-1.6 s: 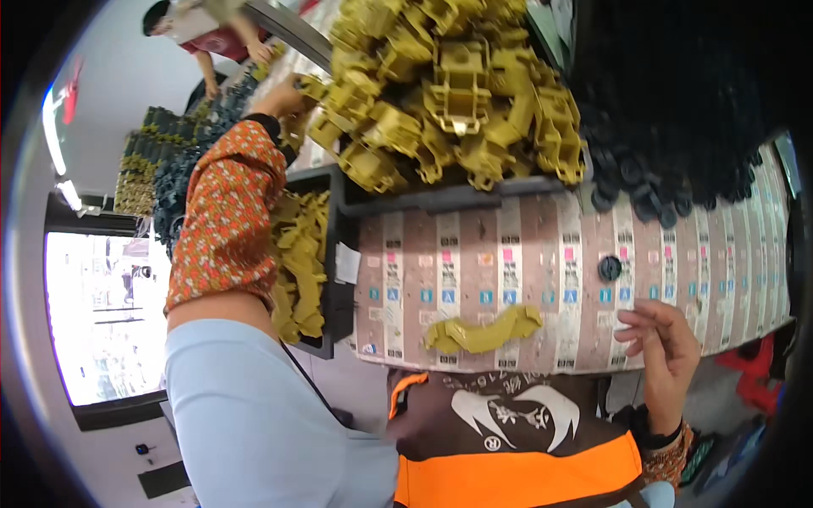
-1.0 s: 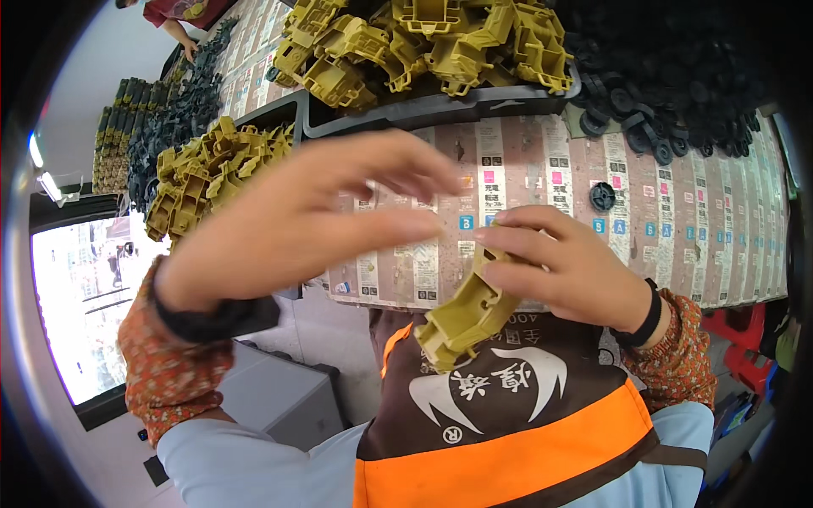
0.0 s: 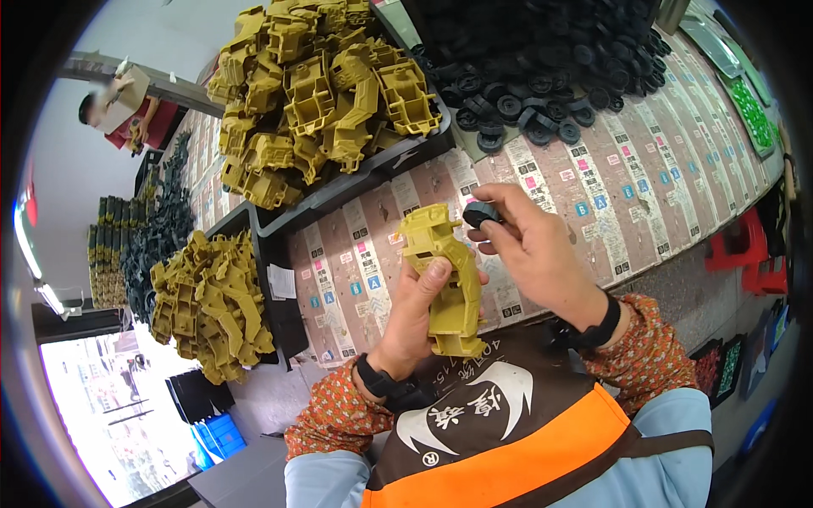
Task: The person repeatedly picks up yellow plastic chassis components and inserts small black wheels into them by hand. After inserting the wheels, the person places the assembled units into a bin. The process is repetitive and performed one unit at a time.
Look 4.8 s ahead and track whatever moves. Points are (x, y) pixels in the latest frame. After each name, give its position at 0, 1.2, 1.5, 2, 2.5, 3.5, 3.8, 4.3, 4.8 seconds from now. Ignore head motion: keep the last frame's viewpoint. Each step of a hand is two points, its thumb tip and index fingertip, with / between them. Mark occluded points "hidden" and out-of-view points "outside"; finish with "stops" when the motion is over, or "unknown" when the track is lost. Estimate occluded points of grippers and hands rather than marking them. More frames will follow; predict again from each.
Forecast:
yellow plastic chassis: (445, 279) (463, 280) (438, 258) (436, 251) (431, 246) (462, 262) (477, 258) (466, 272) (467, 270)
small black wheel: (480, 215) (486, 234) (448, 203) (434, 186) (423, 182) hidden hidden hidden (432, 253)
small black wheel: hidden hidden (537, 121) (489, 249) (487, 269) hidden hidden hidden hidden
small black wheel: hidden hidden hidden (551, 140) (551, 140) (551, 144) (508, 199) (490, 201) (486, 216)
left hand: (441, 260)/(454, 243) (478, 260)/(461, 234) (440, 225)/(443, 218) (421, 216)/(440, 216) (424, 216)/(422, 207) (445, 245)/(457, 212) (424, 237)/(458, 203) (452, 250)/(435, 205) (467, 249)/(438, 209)
right hand: (490, 226)/(481, 201) (513, 236)/(487, 210) (540, 139)/(538, 123) (503, 265)/(484, 228) (501, 282)/(482, 245) (547, 149)/(546, 134) (502, 204)/(508, 193) (489, 206)/(479, 194) (494, 237)/(482, 206)

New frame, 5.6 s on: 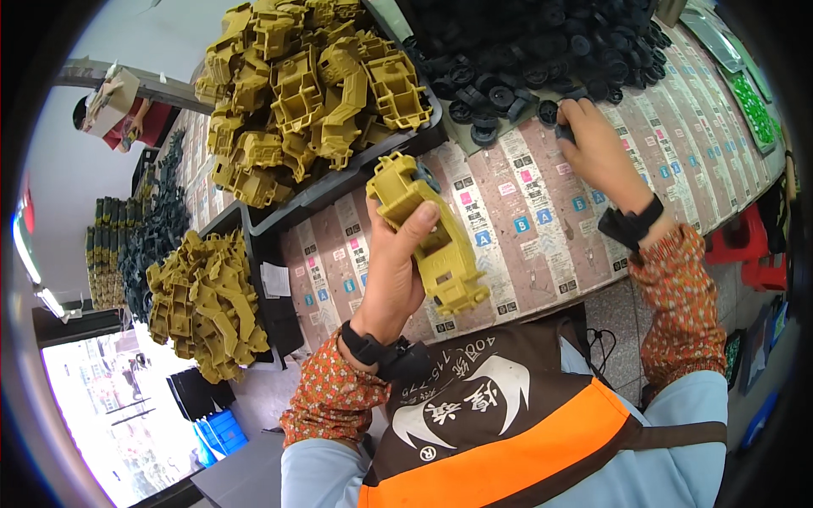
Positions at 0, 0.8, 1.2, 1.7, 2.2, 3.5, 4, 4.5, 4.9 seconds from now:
yellow plastic chassis: (427, 235) (403, 229) (308, 230) (187, 166) (206, 188) (206, 188) hidden hidden hidden
yellow plastic chassis: hidden hidden hidden hidden hidden (411, 262) (411, 262) (414, 260) (391, 265)
yellow plastic chassis: hidden hidden hidden hidden hidden (327, 324) (329, 277) (335, 270) (335, 270)
small black wheel: hidden (349, 220) (259, 222) hidden hidden hidden hidden hidden hidden
small black wheel: (426, 179) (382, 180) (265, 195) hidden hidden hidden hidden hidden hidden
small black wheel: (565, 132) (473, 250) hidden hidden hidden hidden hidden hidden hidden
left hand: (426, 206)/(412, 185) (421, 209)/(340, 178) (338, 212)/(242, 182) (193, 158)/(185, 129) (189, 187)/(180, 158) (311, 278)/(300, 248) (365, 262)/(363, 232) (426, 266)/(385, 222) (376, 260)/(392, 230)
right hand: (563, 135)/(554, 110) (503, 275)/(478, 228) (458, 298)/(395, 242) (561, 212)/(539, 207) (568, 201)/(549, 197) (465, 299)/(435, 284) (507, 123)/(504, 108) (507, 124)/(505, 109) (503, 117)/(498, 106)

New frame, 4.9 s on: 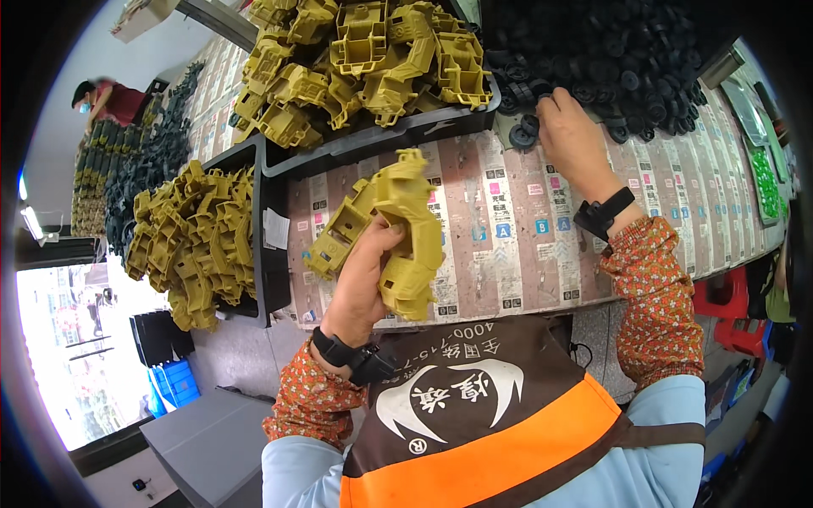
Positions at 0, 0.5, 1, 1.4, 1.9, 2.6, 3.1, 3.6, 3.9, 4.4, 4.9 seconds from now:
yellow plastic chassis: (409, 235) (416, 250) (434, 254) (454, 267) (458, 275) (463, 271) (475, 276) (465, 286) (458, 257) (433, 231) (435, 223)
small black wheel: hidden (549, 140) (562, 203) (493, 227) (489, 242) (486, 234) (504, 242) (490, 247) (484, 213) (447, 181) (445, 172)
small black wheel: (522, 136) (522, 136) (522, 136) (522, 136) (522, 136) (522, 136) (522, 136) (522, 136) (522, 136) (517, 195) (492, 258)
left hand: (399, 226)/(418, 200) (411, 243)/(421, 206) (428, 235)/(446, 202) (444, 235)/(436, 199) (485, 273)/(442, 209) (483, 274)/(439, 209) (498, 270)/(463, 200) (477, 264)/(460, 216) (462, 238)/(454, 205) (440, 223)/(436, 196) (456, 225)/(406, 181)
right hand: (545, 122)/(543, 111) (552, 135)/(547, 122) (565, 215)/(559, 185) (506, 249)/(493, 205) (500, 253)/(486, 217) (505, 276)/(495, 223) (517, 286)/(497, 236) (513, 292)/(493, 238) (538, 189)/(530, 168) (521, 224)/(510, 184) (496, 285)/(486, 242)

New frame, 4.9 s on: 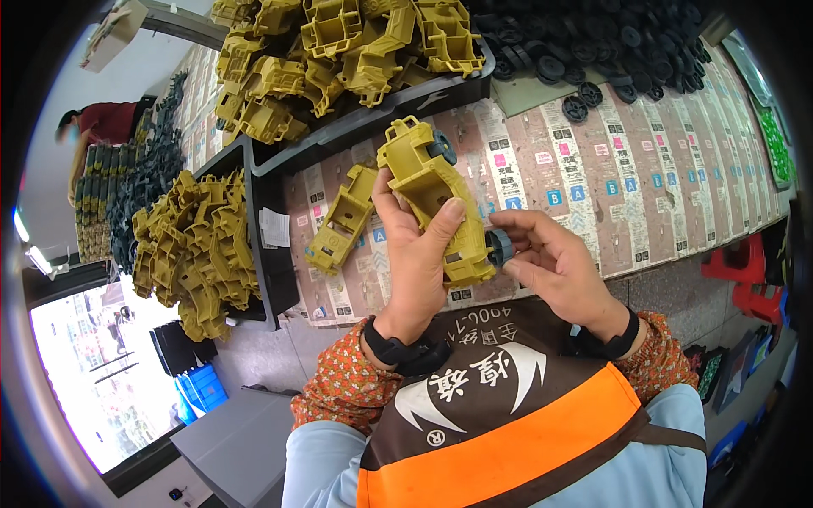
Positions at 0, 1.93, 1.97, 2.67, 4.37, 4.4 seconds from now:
yellow plastic chassis: (437, 203) (463, 219) (461, 218) (486, 245) (445, 192) (445, 191)
small black wheel: (498, 246) hidden hidden (449, 205) (377, 166) (378, 165)
small black wheel: (574, 109) (522, 224) (523, 221) (506, 187) (422, 129) (423, 128)
small black wheel: (589, 95) (589, 95) (589, 95) (589, 95) (500, 211) (500, 212)
left hand: (459, 203)/(401, 161) (451, 209)/(440, 162) (448, 206)/(441, 165) (493, 227)/(462, 187) (453, 173)/(390, 134) (454, 174)/(390, 134)
right hand: (510, 265)/(495, 218) (525, 231)/(516, 205) (527, 227)/(515, 200) (511, 208)/(498, 169) (507, 224)/(497, 196) (507, 225)/(496, 195)

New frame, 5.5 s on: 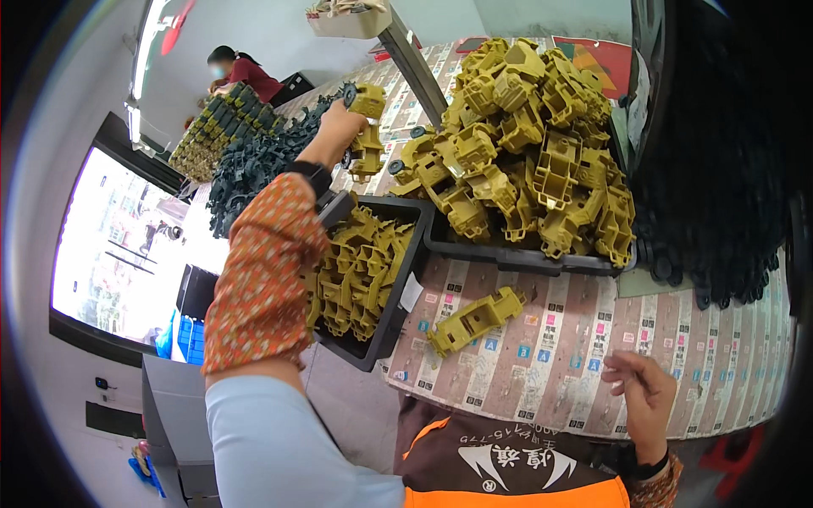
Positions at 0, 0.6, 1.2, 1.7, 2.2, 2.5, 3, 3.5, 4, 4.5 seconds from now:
yellow plastic chassis: (366, 130) (423, 168) stops
yellow plastic chassis: (475, 321) (475, 321) (489, 331) (554, 351) (566, 366) (567, 372) (580, 376) (567, 360) (551, 335) (554, 337)
small black wheel: hidden hidden (679, 272) (657, 295) (607, 350) (606, 352) (605, 369) (585, 331) (559, 289) (564, 296)
small black wheel: hidden hidden hidden hidden (657, 305) (657, 305) (657, 305) (653, 302) (601, 362) (598, 367)
left hand: (365, 122)/(354, 108) (416, 181)/(398, 179) (499, 328)/(511, 291) (561, 337)/(568, 327) (575, 351)/(579, 329) (588, 377)/(575, 326) (585, 391)/(581, 335) (584, 365)/(577, 327) (559, 317)/(565, 315) (568, 334)/(561, 314)
right hand: (630, 373)/(619, 355) (673, 374)/(668, 352) (677, 278)/(678, 264) (660, 302)/(662, 277) (601, 370)/(611, 331) (602, 369)/(613, 334) (603, 390)/(613, 351) (655, 312)/(656, 296) (598, 365)/(604, 348) (590, 372)/(592, 354)

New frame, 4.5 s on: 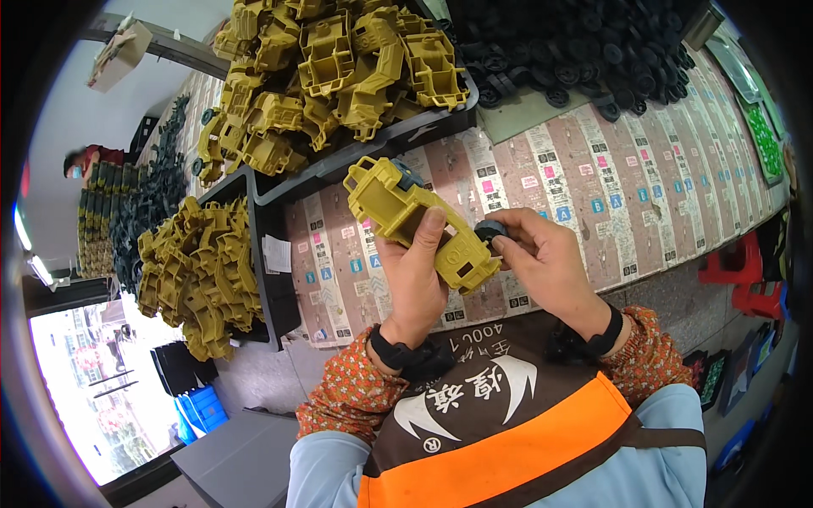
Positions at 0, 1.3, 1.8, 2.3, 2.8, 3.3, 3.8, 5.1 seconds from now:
yellow plastic chassis: (422, 225) (486, 192) (439, 224) (474, 222) (478, 231) (468, 244) (480, 261) (468, 271)
small black wheel: (406, 175) hidden hidden hidden (470, 273) hidden hidden hidden
small black wheel: (490, 234) (428, 191) (433, 187) (436, 184) (446, 187) (437, 188) (462, 214) hidden
small black wheel: hidden hidden hidden hidden (590, 161) (592, 170) (510, 200) (494, 230)
left hand: (433, 213)/(417, 196) (459, 214)/(445, 156) (446, 217)/(445, 181) (481, 221)/(476, 186) (477, 210)/(480, 190) (461, 211)/(478, 202) (489, 244)/(494, 222) (479, 258)/(451, 206)
right hand: (497, 242)/(490, 221) (562, 197)/(538, 204) (672, 81)/(681, 71) (579, 129)/(594, 92) (624, 149)/(614, 135) (599, 174)/(608, 165) (518, 212)/(508, 191) (517, 249)/(505, 213)

